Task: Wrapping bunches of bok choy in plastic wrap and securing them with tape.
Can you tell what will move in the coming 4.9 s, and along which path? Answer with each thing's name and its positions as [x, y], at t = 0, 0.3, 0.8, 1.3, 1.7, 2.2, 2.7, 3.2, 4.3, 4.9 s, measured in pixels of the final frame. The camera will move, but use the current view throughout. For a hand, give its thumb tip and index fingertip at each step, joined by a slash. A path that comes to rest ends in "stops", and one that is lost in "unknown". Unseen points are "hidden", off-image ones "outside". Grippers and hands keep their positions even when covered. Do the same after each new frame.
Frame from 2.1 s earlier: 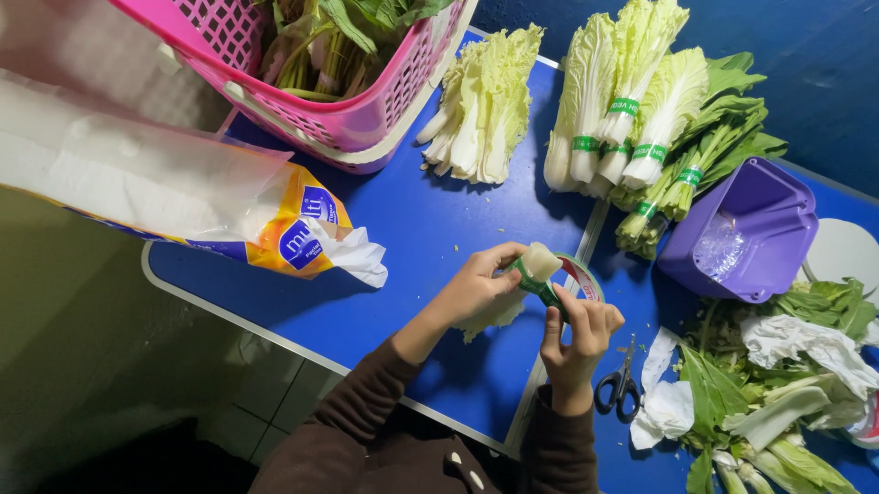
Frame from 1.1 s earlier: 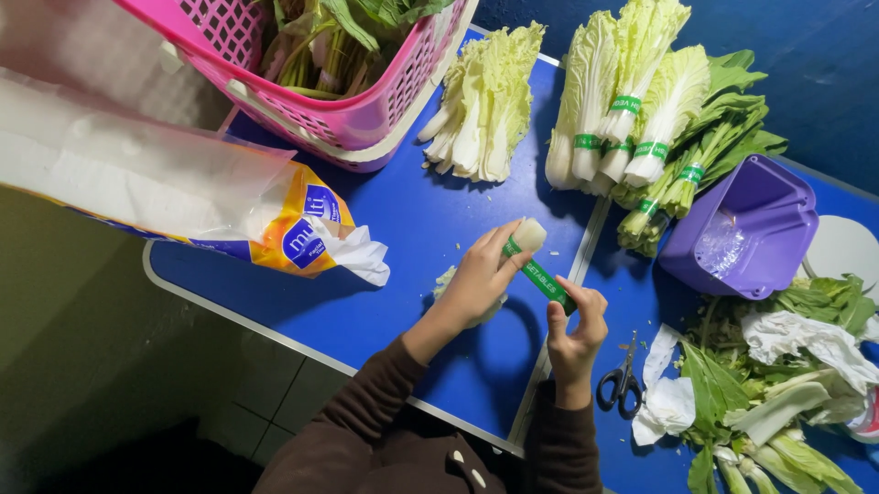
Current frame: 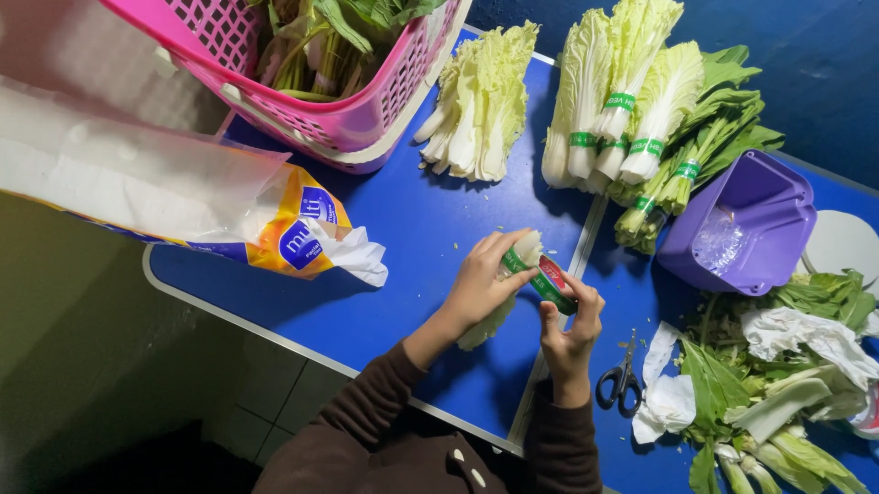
taped napa cabbage bunch: [500, 288] [494, 288] [495, 297] [498, 290] [504, 297] [495, 303] [489, 303] [481, 300] [473, 298] [471, 299]
green tape roll: [554, 284] [549, 280] [552, 283] [556, 291] [554, 289] [547, 287] [547, 285] [535, 276] stops
black scissors: [622, 377] [622, 377] [622, 377] [622, 377] [622, 377] [622, 377] [612, 372] [605, 367] [499, 324] [501, 317]
left hand: [538, 275]/[528, 231] [529, 261]/[517, 231] [524, 266]/[523, 245] [540, 277]/[528, 241] [541, 277]/[531, 253] [530, 262]/[524, 261] [516, 257]/[522, 254] [507, 251]/[506, 255] [500, 249]/[505, 250] [498, 250]/[504, 250]
right hand: [541, 301]/[564, 274] [542, 297]/[551, 281] [535, 292]/[545, 280] [545, 293]/[546, 280] [561, 291]/[553, 282] [556, 287]/[548, 281] [594, 297]/[597, 276] [607, 386]/[625, 359] [503, 327]/[516, 317] [503, 316]/[521, 307]

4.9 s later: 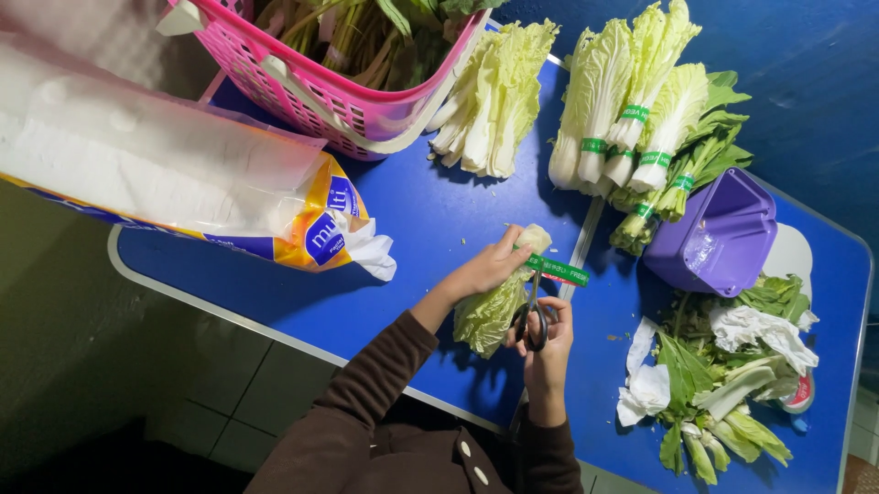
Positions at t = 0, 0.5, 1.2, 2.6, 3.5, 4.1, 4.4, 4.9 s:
taped napa cabbage bunch: [497, 294] [497, 293] [499, 293] [520, 338] [679, 95] [686, 85] stops
green tape roll: [558, 273] [556, 269] [558, 269] [553, 269] [543, 251] [563, 248] stops
black scissors: [532, 313] [534, 310] [557, 298] hidden [604, 330] stops
left hand: [530, 247]/[530, 246] [532, 246]/[532, 247] [536, 249]/[536, 248] [525, 257]/[547, 251] [527, 251]/[539, 244] [537, 261]/[548, 245] [540, 263]/[552, 247] [542, 267]/[549, 253]
right hand: [531, 311]/[543, 302] [528, 314]/[544, 301] [520, 309]/[598, 267] [546, 339]/[561, 294] [619, 148]/[647, 114] [564, 288]/[595, 260] [560, 275]/[592, 252] [581, 267]/[588, 254]

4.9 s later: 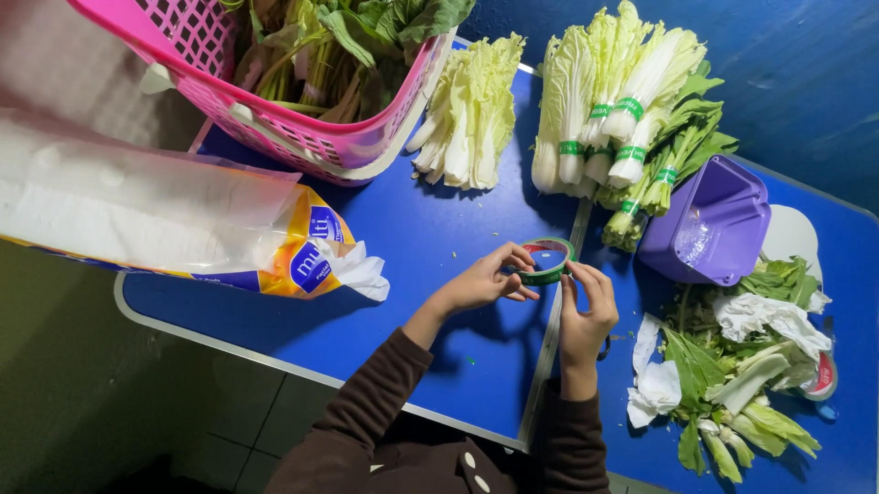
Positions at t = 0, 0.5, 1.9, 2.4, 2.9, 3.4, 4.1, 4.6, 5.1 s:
left hand: [523, 277]/[533, 261] [528, 285]/[536, 277] [540, 289]/[540, 280] [539, 290]/[538, 280] [538, 285]/[538, 276] [543, 289]/[542, 281] [531, 281]/[533, 275] [531, 283]/[534, 277] [515, 268]/[525, 268]
right hand: [562, 273]/[567, 260] [549, 285]/[584, 267] [538, 272]/[542, 256] [546, 267]/[549, 260] [573, 264]/[552, 257] [560, 266]/[557, 266] [546, 274]/[566, 259] [553, 264]/[555, 267] [563, 268]/[562, 273]

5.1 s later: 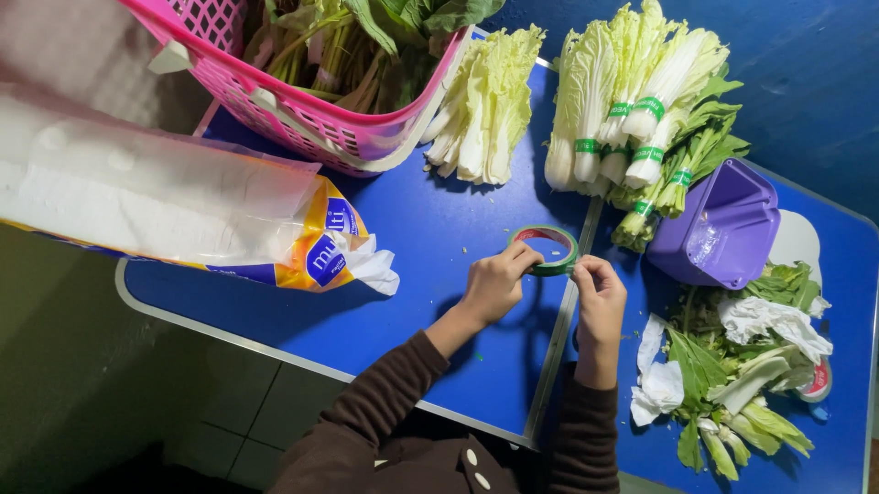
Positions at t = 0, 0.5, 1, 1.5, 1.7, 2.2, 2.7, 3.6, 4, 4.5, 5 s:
green tape roll: [543, 250] [540, 247] [556, 267] [572, 280] [576, 274] stops
left hand: [531, 265]/[540, 264] [505, 259]/[529, 260] [534, 279]/[540, 289] [606, 276]/[599, 250] [558, 69]/[571, 72] unknown
right hand: [578, 265]/[577, 270] [598, 270]/[600, 269] [603, 313]/[606, 314] [618, 338]/[618, 322] [589, 401]/[528, 405] [579, 290]/[544, 257] [562, 287]/[556, 254] [571, 338]/[554, 324] [567, 347]/[549, 334] [580, 348]/[562, 333] [583, 351]/[566, 335]

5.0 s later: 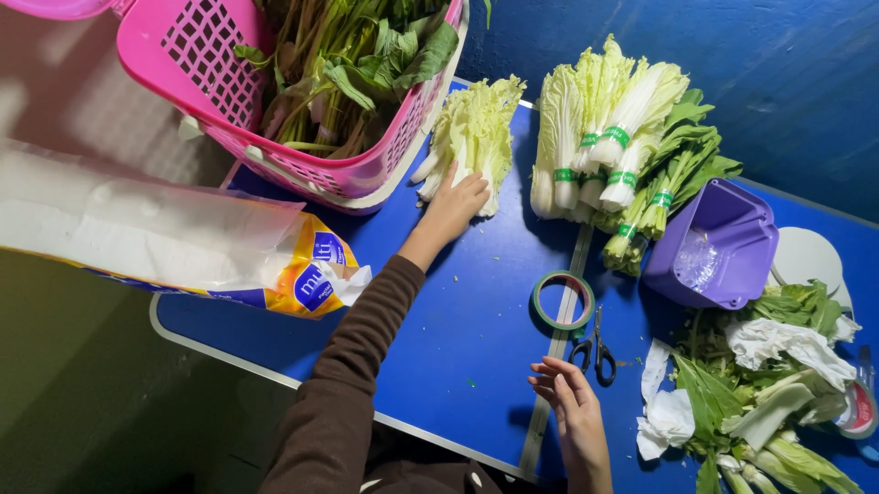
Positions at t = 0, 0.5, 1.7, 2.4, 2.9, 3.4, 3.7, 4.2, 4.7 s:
bunch of loose napa cabbage leaves: [483, 158] [501, 162] [515, 359] [508, 352] [501, 352] [508, 354] [505, 345] [502, 346] [496, 336]
left hand: [459, 206]/[483, 198] [524, 168]/[524, 153] [525, 334]/[511, 333] [528, 335]/[514, 335] [526, 347]/[512, 347] [526, 351]/[513, 353] [531, 348]/[521, 348] [518, 329]/[515, 320] [499, 313]/[492, 304]
right hand: [557, 376]/[542, 360] [551, 374]/[536, 360] [534, 352]/[530, 327] [544, 341]/[555, 318] [535, 337]/[538, 325] [552, 331]/[549, 324] [546, 329]/[547, 325] [541, 329]/[548, 326] [538, 395]/[536, 386]

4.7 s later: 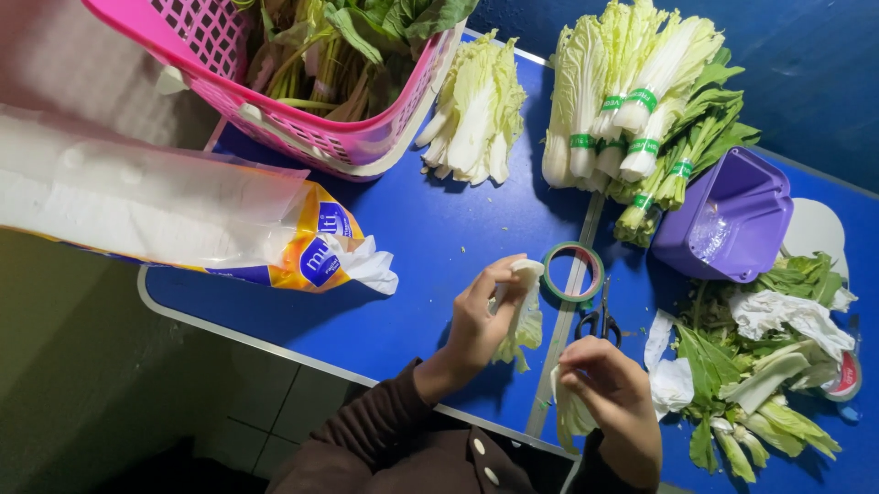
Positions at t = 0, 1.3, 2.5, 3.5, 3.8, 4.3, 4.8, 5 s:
bunch of loose napa cabbage leaves: [519, 314] [503, 309] [484, 304] stops
single napa cabbage leaf: hidden hidden [574, 157] [496, 288] hidden hidden hidden hidden
left hand: [522, 291]/[516, 281] [508, 255]/[506, 233] [487, 237]/[484, 236] [498, 239]/[500, 224] [507, 251]/[489, 229] stops
right hand: [565, 376]/[563, 367] [544, 283]/[554, 248] [637, 126]/[625, 123] [498, 228]/[510, 211] [497, 190]/[510, 202] [467, 161]/[446, 152] [465, 162]/[461, 153] [465, 163]/[465, 150]

